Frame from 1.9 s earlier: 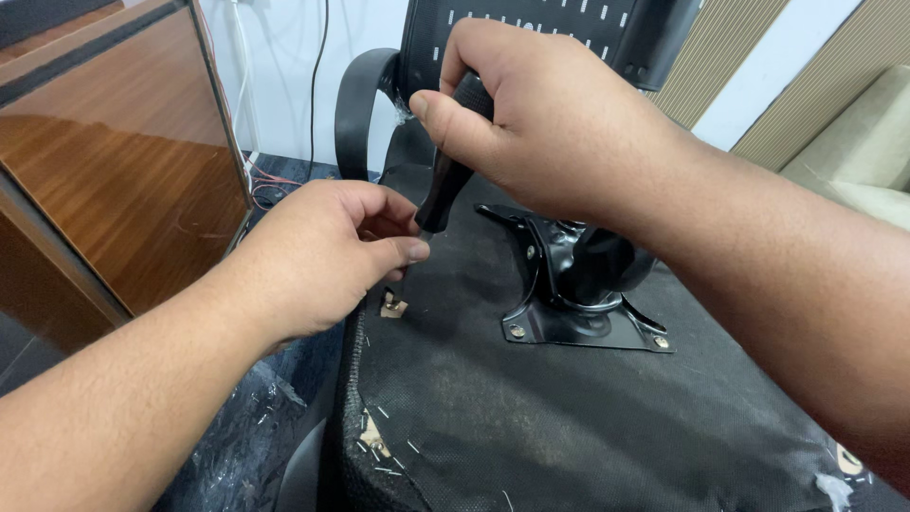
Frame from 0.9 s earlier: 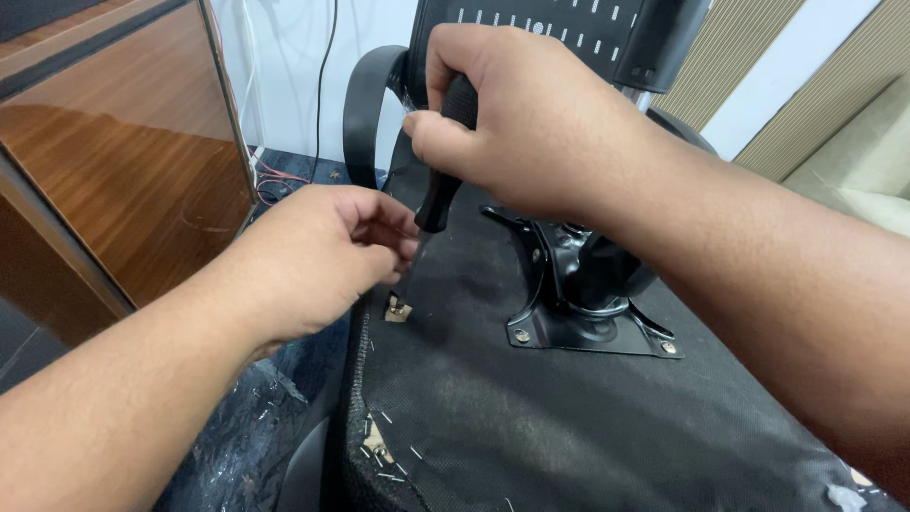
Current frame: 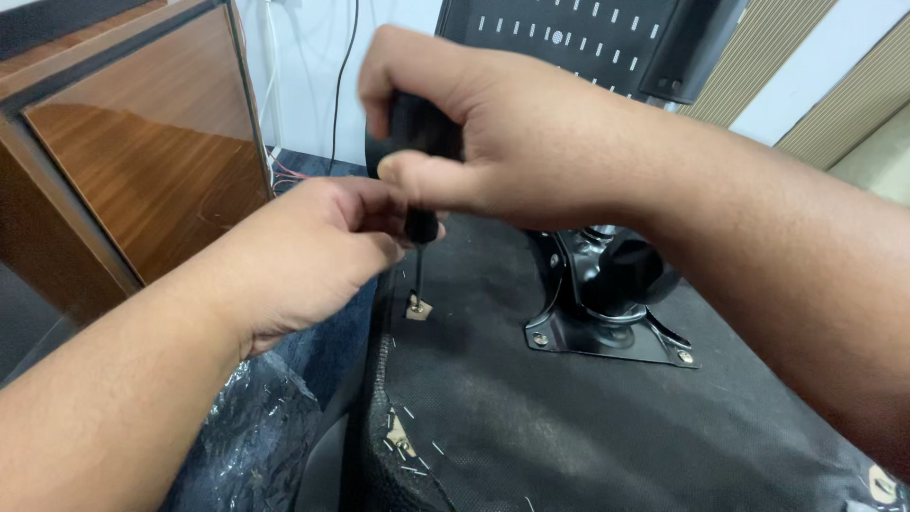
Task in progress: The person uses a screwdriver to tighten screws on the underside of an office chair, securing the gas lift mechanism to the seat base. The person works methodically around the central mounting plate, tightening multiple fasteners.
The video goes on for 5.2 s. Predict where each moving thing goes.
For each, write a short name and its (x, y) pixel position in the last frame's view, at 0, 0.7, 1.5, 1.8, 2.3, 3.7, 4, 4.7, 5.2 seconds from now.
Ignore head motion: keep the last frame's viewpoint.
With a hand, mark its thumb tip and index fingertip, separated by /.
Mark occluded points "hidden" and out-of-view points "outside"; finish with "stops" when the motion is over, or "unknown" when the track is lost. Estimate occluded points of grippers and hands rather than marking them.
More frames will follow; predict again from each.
black-handled screwdriver: (421, 216) (460, 201) (445, 203) (454, 200) (452, 206) (454, 193) (456, 194) (453, 193) (436, 196)
left hand: (400, 251)/(427, 238) (450, 249)/(440, 243) (442, 249)/(430, 242) (437, 242)/(438, 240) (442, 254)/(437, 251) (439, 244)/(438, 239) (437, 253)/(444, 245) (444, 244)/(447, 250) (423, 254)/(431, 265)
right hand: (401, 180)/(401, 129) (435, 122)/(488, 101) (423, 131)/(443, 104) (429, 115)/(474, 92) (443, 123)/(489, 125) (440, 122)/(469, 102) (430, 136)/(461, 108) (432, 123)/(468, 107) (382, 134)/(435, 118)

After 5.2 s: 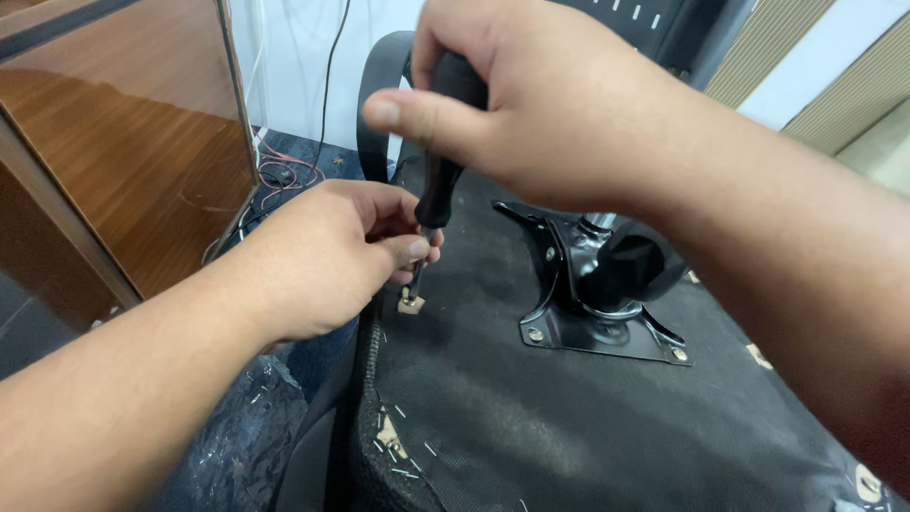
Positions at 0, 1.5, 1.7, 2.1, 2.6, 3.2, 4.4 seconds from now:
black-handled screwdriver: (439, 188) (513, 148) (643, 90) (828, 187) (839, 258) (793, 290) (893, 282)
left hand: (423, 247)/(430, 259) (413, 244)/(421, 229) (413, 252)/(416, 242) (554, 234)/(543, 226) (795, 338)/(834, 289) (716, 326)/(715, 303) (801, 319)/(807, 307)
right hand: (384, 120)/(441, 105) (561, 74)/(561, 67) outside/(708, 40) outside (869, 236)/(856, 223) (847, 271)/(832, 271) outside

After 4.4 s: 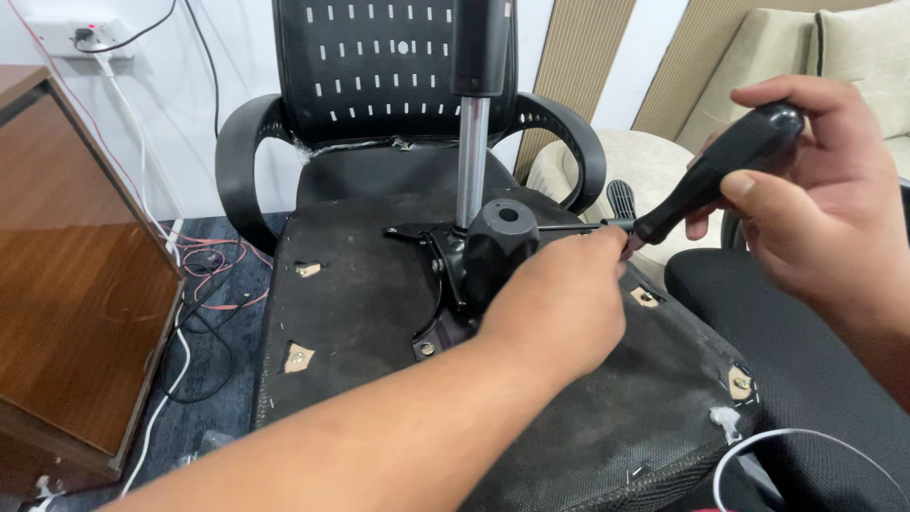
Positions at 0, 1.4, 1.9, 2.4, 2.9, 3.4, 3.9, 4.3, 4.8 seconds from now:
black-handled screwdriver: (668, 213) (412, 244) (414, 225) (390, 231) (409, 223) (421, 216) (427, 216) (432, 215) (436, 213)
left hand: (613, 267)/(624, 253) (437, 267)/(441, 279) (434, 268)/(439, 264) (426, 269)/(433, 276) (432, 268)/(437, 271) (432, 267)/(441, 282) (431, 265)/(440, 267) stops
right hand: (735, 186)/(750, 97) (366, 220)/(374, 156) (387, 182)/(389, 139) (352, 194)/(325, 161) (359, 176)/(377, 146) (416, 177)/(405, 146) (424, 165)/(406, 140) (421, 153)/(437, 142) (430, 160)/(433, 145)

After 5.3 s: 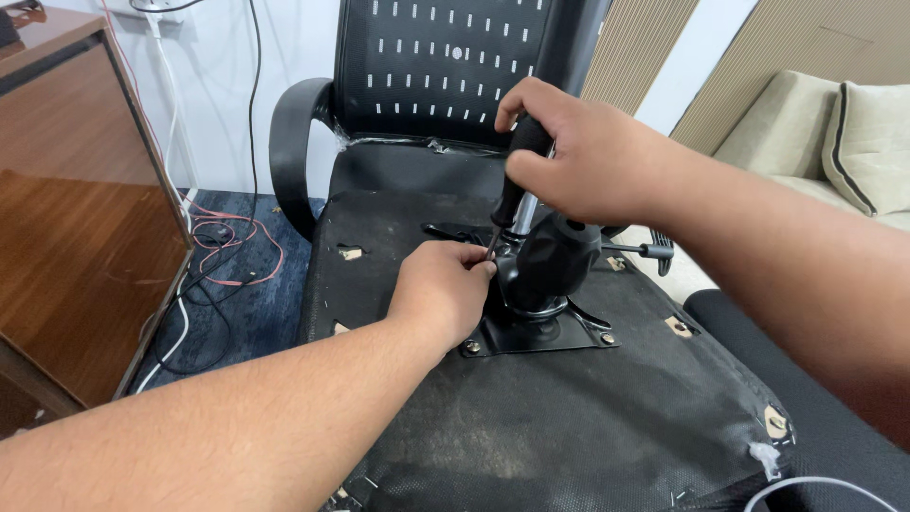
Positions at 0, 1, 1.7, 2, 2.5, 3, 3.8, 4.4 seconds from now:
right hand: (526, 165)/(516, 131) (499, 170)/(491, 128) (504, 156)/(514, 144) (509, 166)/(510, 141) (502, 156)/(502, 152) (506, 152)/(491, 144) (513, 149)/(526, 153) (526, 165)/(512, 142)

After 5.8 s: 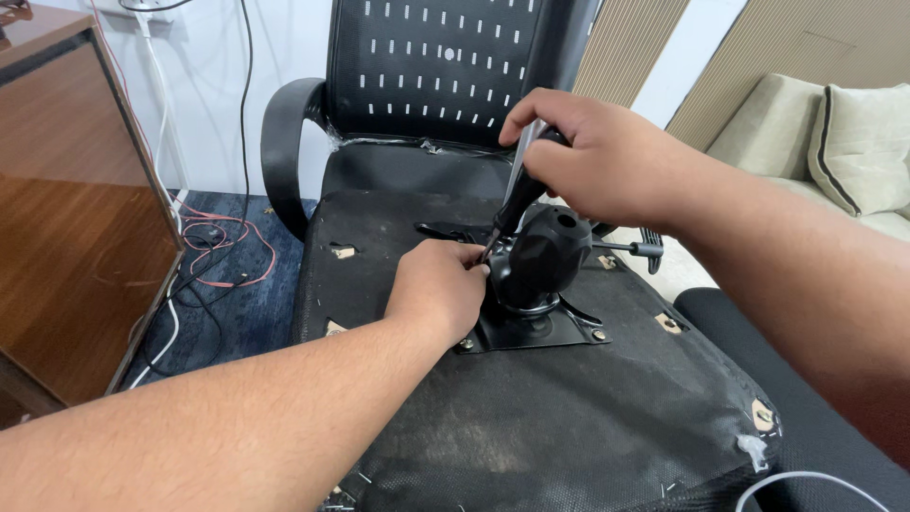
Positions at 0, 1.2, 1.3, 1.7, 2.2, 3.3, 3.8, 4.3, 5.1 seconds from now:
right hand: (527, 157)/(497, 142) (502, 154)/(511, 148) (521, 167)/(519, 159) (514, 172)/(516, 153) (527, 177)/(509, 145) (522, 158)/(526, 158) (520, 172)/(522, 154) (514, 157)/(524, 142) (521, 175)/(528, 160)

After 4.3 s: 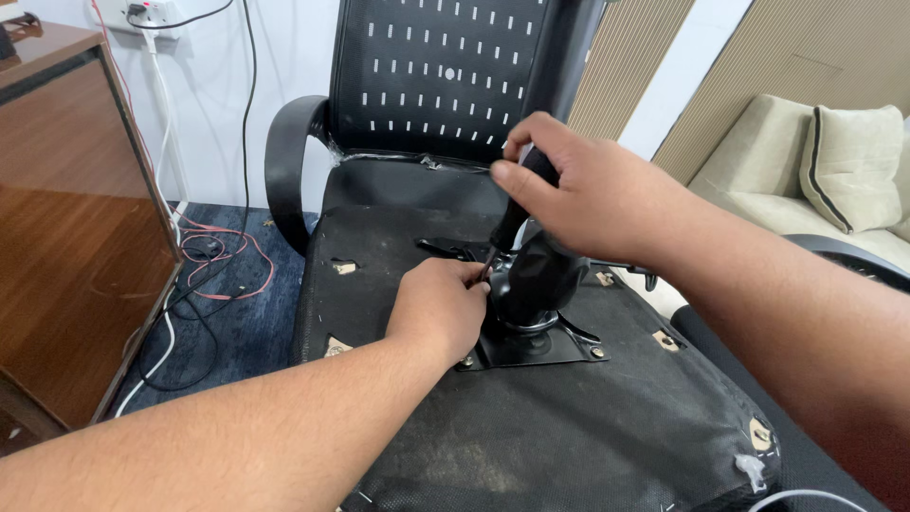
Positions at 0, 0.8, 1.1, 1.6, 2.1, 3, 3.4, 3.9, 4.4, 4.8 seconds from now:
right hand: (515, 178)/(524, 163) (522, 195)/(529, 180) (522, 184)/(530, 185) (530, 194)/(506, 167) (524, 182)/(539, 174) (533, 203)/(518, 162) (529, 198)/(513, 166) (521, 186)/(533, 182) (541, 210)/(525, 172) (538, 204)/(508, 164)

